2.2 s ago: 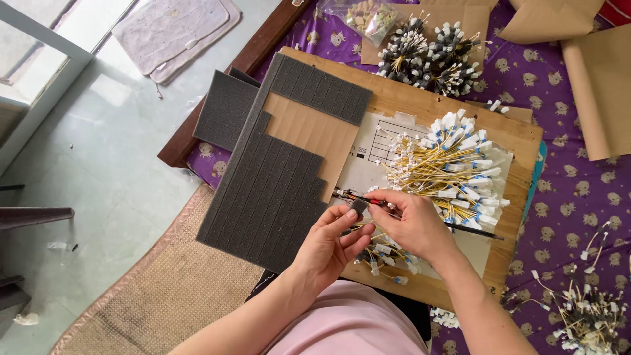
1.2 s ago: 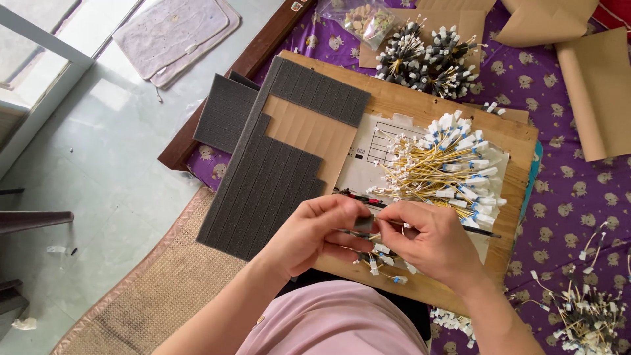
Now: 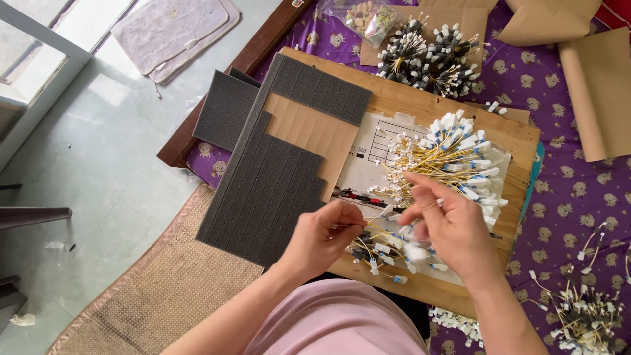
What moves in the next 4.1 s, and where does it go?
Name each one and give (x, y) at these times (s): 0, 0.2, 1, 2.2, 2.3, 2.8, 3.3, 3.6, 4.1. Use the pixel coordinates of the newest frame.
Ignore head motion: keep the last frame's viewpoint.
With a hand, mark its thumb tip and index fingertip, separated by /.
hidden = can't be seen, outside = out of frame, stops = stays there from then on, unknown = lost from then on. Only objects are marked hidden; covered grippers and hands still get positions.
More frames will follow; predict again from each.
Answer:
small gray foam piece: hidden hidden hidden (309, 173) (333, 198) (362, 203) stops
left hand: (360, 230)/(362, 218) (368, 224)/(367, 206) (280, 128)/(274, 122) (303, 178)/(307, 168) (330, 205)/(333, 198) (361, 208)/(340, 205) (363, 209)/(339, 207) (362, 206)/(339, 206) (361, 196)/(342, 199)
right hand: (417, 191)/(401, 179) (388, 212)/(378, 180) (375, 204)/(362, 192) (376, 204)/(366, 187) (376, 205)/(367, 188) (374, 206)/(367, 195) (375, 204)/(367, 193) (376, 205)/(366, 193) (379, 203)/(372, 197)

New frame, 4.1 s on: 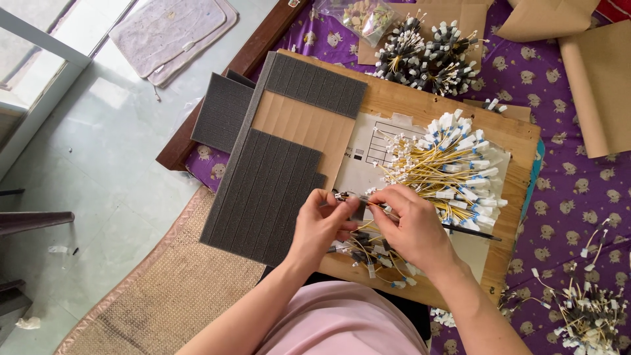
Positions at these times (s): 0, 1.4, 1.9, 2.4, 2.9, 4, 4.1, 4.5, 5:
yellow wire with white connectors: (371, 203) (375, 229) (371, 223) hidden hidden hidden hidden hidden hidden
small gray foam piece: (359, 208) (362, 227) hidden hidden hidden hidden hidden hidden hidden
yellow wire with white connectors: hidden hidden hidden (412, 183) (361, 202) (370, 204) (372, 205) (380, 222) (376, 224)
small gray foam piece: hidden hidden hidden hidden hidden (356, 210) (360, 211) (367, 223) (362, 220)
left hand: (356, 200)/(337, 203) (357, 237)/(356, 197) (361, 237)/(366, 221) (308, 173)/(317, 152) (310, 174)/(307, 152) (361, 206)/(349, 206) (352, 209)/(353, 220) (359, 227)/(368, 225) (333, 192)/(352, 184)
right hand: (374, 207)/(367, 201) (376, 228)/(379, 239) (404, 188)/(402, 189) (406, 182)/(407, 180) (366, 206)/(362, 204) (372, 211)/(363, 201) (374, 208)/(370, 206) (379, 221)/(376, 225) (377, 228)/(374, 230)

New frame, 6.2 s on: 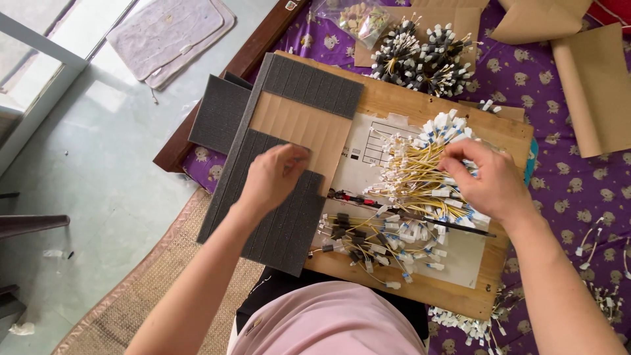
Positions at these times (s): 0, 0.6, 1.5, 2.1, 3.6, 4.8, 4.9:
yellow wire with white connectors: (437, 170) (371, 200) (367, 199) (365, 202) (373, 213) (360, 224) hidden
yellow wire with white connectors: hidden hidden hidden hidden (400, 221) (393, 202) (370, 198)
left hand: (303, 162)/(309, 155) (300, 174)/(297, 159) (345, 223)/(341, 218) (348, 216)/(345, 216) (332, 184)/(370, 199) (346, 236)/(343, 224) (345, 234)/(344, 220)
right hand: (443, 161)/(440, 157) (383, 206)/(379, 205) (372, 205)/(363, 192) (374, 203)/(358, 201) (377, 222)/(375, 218) (394, 207)/(387, 203) (370, 200)/(360, 197)

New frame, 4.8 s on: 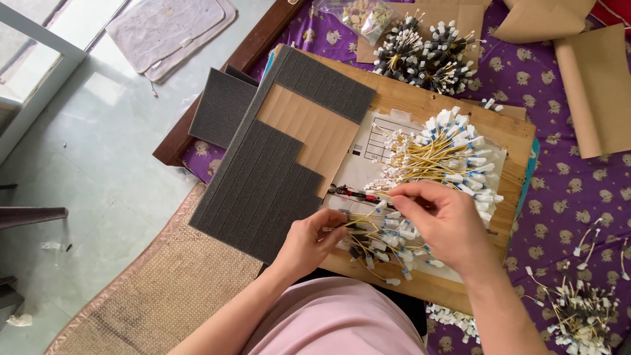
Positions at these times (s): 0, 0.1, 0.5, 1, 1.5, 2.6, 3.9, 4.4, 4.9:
gray foam sheet on brown backing paper: (282, 160) (282, 160) (282, 160) (286, 161) (284, 157) (284, 157) (284, 157) (284, 161) (169, 10)
yellow wire with white connectors: (394, 197) (372, 192) (366, 196) (366, 195) (367, 195) (380, 214) (365, 218) hidden hidden
small gray foam piece: hidden hidden hidden hidden (354, 205) (361, 219) hidden hidden hidden
left hand: (346, 231)/(344, 219) (346, 229)/(345, 215) (292, 163)/(302, 140) (292, 161)/(286, 146) (347, 211)/(345, 208) (352, 207)/(359, 211) (363, 224)/(365, 212) (262, 111)/(252, 97) outside
right hand: (395, 202)/(388, 198) (372, 195)/(362, 192) (363, 201)/(359, 196) (368, 199)/(361, 195) (371, 204)/(361, 196) (376, 217)/(375, 219) (364, 227)/(363, 232) (371, 229)/(370, 216) (375, 239)/(368, 224)

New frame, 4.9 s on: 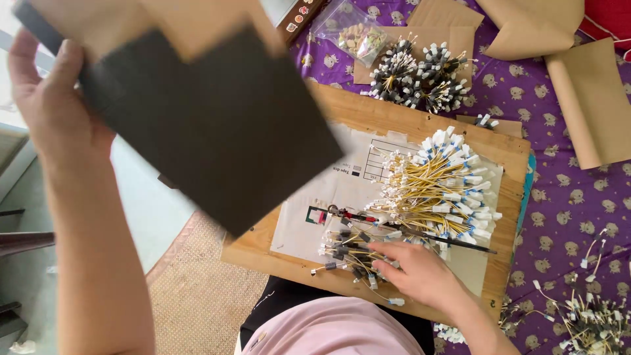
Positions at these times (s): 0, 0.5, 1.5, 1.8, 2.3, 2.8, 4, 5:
gray foam sheet on brown backing paper: (173, 54) (330, 126) (324, 131) (324, 134) (322, 141) stops
yellow wire with white connectors: hidden hidden hidden hidden (388, 212) (362, 217) (363, 214) (350, 219)
small gray foam piece: hidden hidden hidden (294, 199) (294, 199) (318, 195) (329, 182) (329, 189)
left hand: (74, 43)/(39, 24) (303, 165)/(310, 174) (302, 194)/(293, 200) (293, 192)/(287, 201) (290, 189)/(289, 200) (334, 215)/(313, 198) (351, 210)/(324, 184) (346, 221)/(321, 194)
right hand: (376, 263)/(369, 246) (404, 234)/(391, 219) (426, 193)/(418, 182) (425, 187)/(428, 186) (393, 217)/(386, 210) (361, 223)/(361, 205) (349, 229)/(352, 224) (350, 223)/(349, 220)

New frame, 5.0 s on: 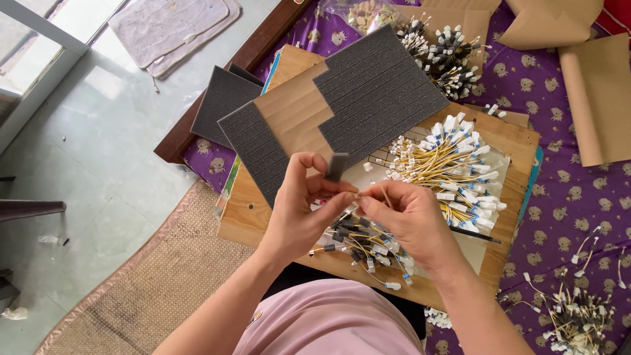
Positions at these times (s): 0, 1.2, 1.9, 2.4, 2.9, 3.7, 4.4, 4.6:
yellow wire with white connectors: (357, 198) (366, 200) (371, 203) (377, 216) (374, 217) (359, 209) hidden hidden
small gray foam piece: (337, 166) (359, 219) (361, 205) (362, 216) (361, 214) hidden hidden hidden
yellow wire with white connectors: (386, 197) (400, 196) (398, 204) (407, 210) (408, 211) (398, 190) (358, 198) (359, 198)
left hand: (353, 200)/(328, 171) (359, 226)/(351, 224) (364, 204)/(350, 205) (349, 201)/(372, 206) (332, 188)/(346, 172) (351, 232)/(358, 216) (334, 183)/(330, 162) (334, 180)/(335, 172)
right hand: (356, 202)/(355, 200) (375, 211)/(373, 202) (376, 206)/(374, 203) (377, 217)/(379, 220) (378, 223)/(378, 223) (397, 205)/(392, 187) (354, 204)/(354, 183) (364, 205)/(354, 187)

